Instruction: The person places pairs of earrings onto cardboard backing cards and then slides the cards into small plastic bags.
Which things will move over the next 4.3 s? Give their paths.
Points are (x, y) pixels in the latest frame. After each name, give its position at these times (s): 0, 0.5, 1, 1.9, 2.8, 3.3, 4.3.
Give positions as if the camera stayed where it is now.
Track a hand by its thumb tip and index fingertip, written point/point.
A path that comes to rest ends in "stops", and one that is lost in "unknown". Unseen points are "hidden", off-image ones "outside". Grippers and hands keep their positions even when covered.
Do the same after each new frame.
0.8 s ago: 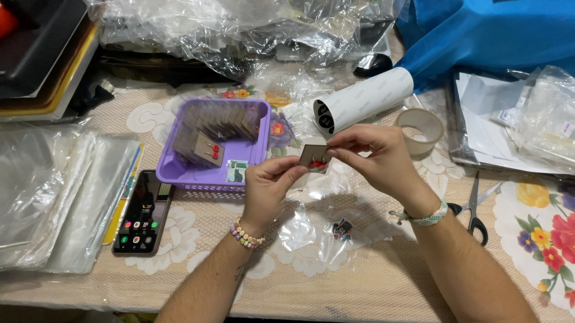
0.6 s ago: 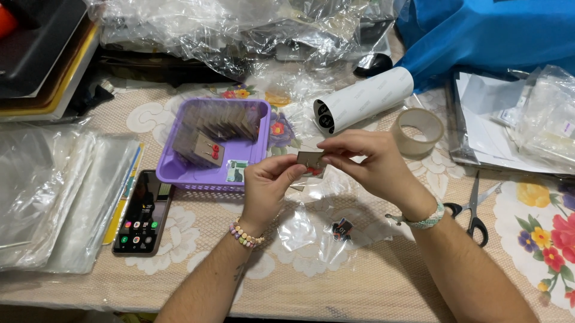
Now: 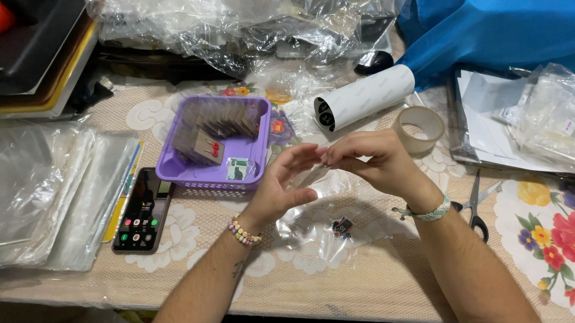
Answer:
cardboard card with red earrings in a clear sleeve: (314, 174) (312, 172) (315, 169) (311, 172) (311, 177) (309, 175) (397, 181)
left hand: (323, 199)/(316, 145) (319, 190)/(315, 154) (312, 181)/(310, 153) (312, 179)/(315, 153) (304, 169)/(320, 152) (319, 192)/(321, 155) (383, 193)/(361, 194)
right hand: (326, 161)/(326, 164) (327, 164)/(325, 165) (327, 166)/(326, 171) (321, 169)/(315, 170) (316, 177)/(316, 170) (327, 167)/(326, 169) (420, 184)/(411, 181)

